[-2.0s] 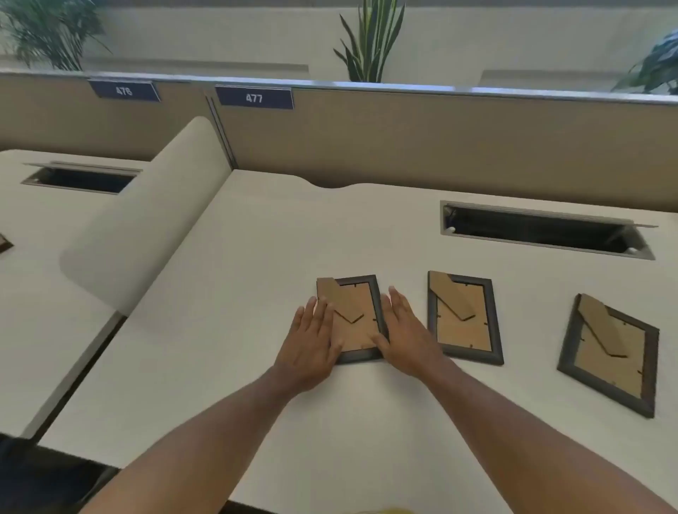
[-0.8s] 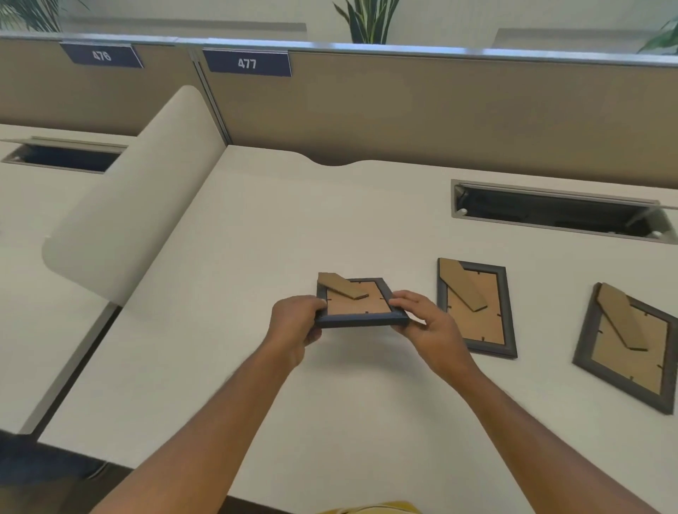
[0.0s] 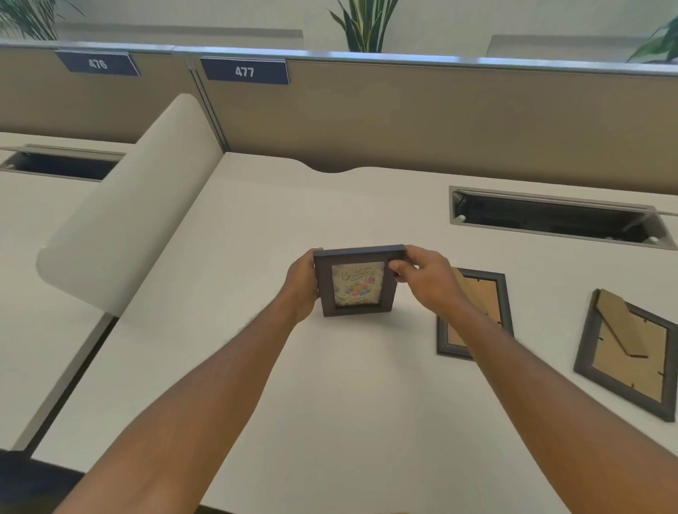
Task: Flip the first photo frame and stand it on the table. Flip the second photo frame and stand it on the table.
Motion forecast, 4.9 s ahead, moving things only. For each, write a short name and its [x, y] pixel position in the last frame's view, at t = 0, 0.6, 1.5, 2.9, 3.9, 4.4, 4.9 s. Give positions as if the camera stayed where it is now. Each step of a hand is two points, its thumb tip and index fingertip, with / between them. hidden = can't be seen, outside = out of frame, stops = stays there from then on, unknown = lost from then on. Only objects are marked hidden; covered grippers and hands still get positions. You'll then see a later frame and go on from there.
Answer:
black photo frame with colorful picture: [474, 313] [474, 313] [478, 315] [492, 289] [485, 279] stops
left hand: [320, 257]/[332, 262] [313, 252]/[334, 256] [452, 345]/[435, 321] [459, 261]/[461, 260] [439, 248]/[454, 256] [513, 330]/[500, 315] [609, 373]/[582, 343]
right hand: [396, 260]/[387, 257] [386, 248]/[380, 247] [515, 347]/[512, 338] [549, 285]/[537, 280] [538, 248]/[548, 226] [652, 350]/[651, 342] [671, 387]/outside

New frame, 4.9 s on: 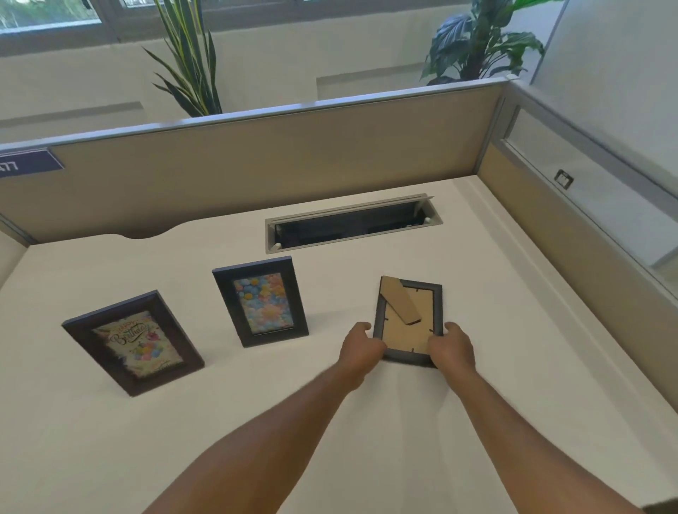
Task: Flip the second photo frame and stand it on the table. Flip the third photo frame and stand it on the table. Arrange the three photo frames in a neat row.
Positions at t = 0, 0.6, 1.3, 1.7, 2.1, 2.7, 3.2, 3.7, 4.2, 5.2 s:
brown photo frame with birthday picture: [138, 343] [138, 343] [138, 343] [138, 343] [138, 343] [138, 343] [138, 343] [138, 343] [142, 337] [103, 261]
brown photo frame with green floral picture: [408, 321] [396, 316] [402, 298] [396, 293] [392, 285] [398, 282] stops
left hand: [381, 347]/[369, 326] [370, 332]/[370, 323] [380, 285]/[376, 294] [372, 273]/[379, 277] [358, 258]/[376, 261] [346, 261]/[356, 271] [263, 317]/[268, 315] [106, 359]/[74, 353] [122, 343]/[124, 330] [84, 265]/[88, 258]
right hand: [434, 339]/[445, 325] [440, 337]/[421, 323] [437, 303]/[427, 294] [434, 278]/[426, 275] [428, 260]/[421, 257] [435, 242]/[447, 229] [316, 281]/[316, 269] [180, 322]/[184, 301] [167, 309]/[162, 305] [120, 236]/[122, 236]

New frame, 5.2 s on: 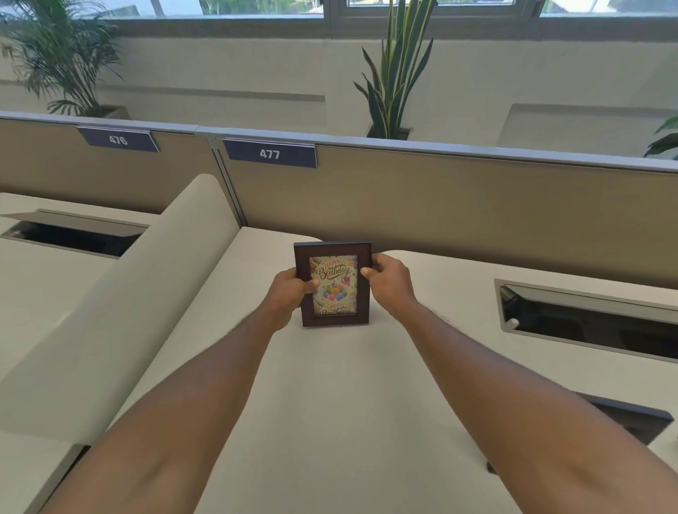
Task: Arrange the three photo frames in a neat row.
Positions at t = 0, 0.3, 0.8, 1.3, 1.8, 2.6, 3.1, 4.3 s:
brown photo frame with birthday picture: [334, 284] [327, 284] [320, 286] stops
black photo frame with colorful picture: [588, 437] [588, 437] [588, 437] [588, 437] [581, 452] [506, 369] [421, 288] [392, 278]
left hand: [318, 284]/[318, 274] [311, 284]/[312, 275] [305, 284]/[302, 276] [340, 363]/[320, 340] [532, 470]/[520, 427] [476, 373]/[477, 346] [401, 295]/[404, 272] [408, 320]/[371, 295]
right hand: [366, 266]/[363, 263] [357, 265]/[355, 261] [358, 272]/[364, 261] [403, 396]/[399, 376] [653, 495]/[641, 471] [555, 364]/[541, 354] [456, 280]/[448, 273] [424, 267]/[422, 261]

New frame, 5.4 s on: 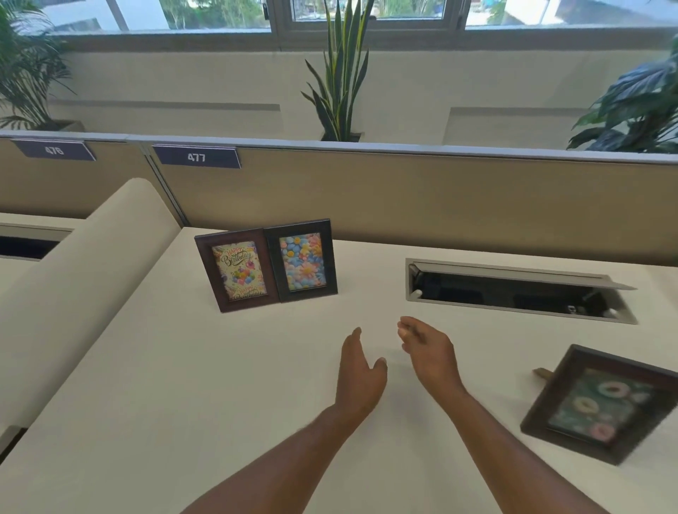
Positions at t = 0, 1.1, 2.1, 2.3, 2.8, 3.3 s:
brown photo frame with green floral picture: [602, 405] [569, 395] [399, 274] [384, 259] [379, 255] [370, 256]
left hand: [381, 359]/[356, 329] [583, 399]/[572, 369] [387, 273]/[387, 253] [370, 255]/[370, 236] [365, 251]/[359, 230] [389, 281]/[360, 263]
right hand: [402, 330]/[403, 318] [669, 418]/[661, 403] [439, 261]/[434, 259] [421, 243]/[417, 241] [411, 235]/[407, 233] [402, 236]/[398, 234]

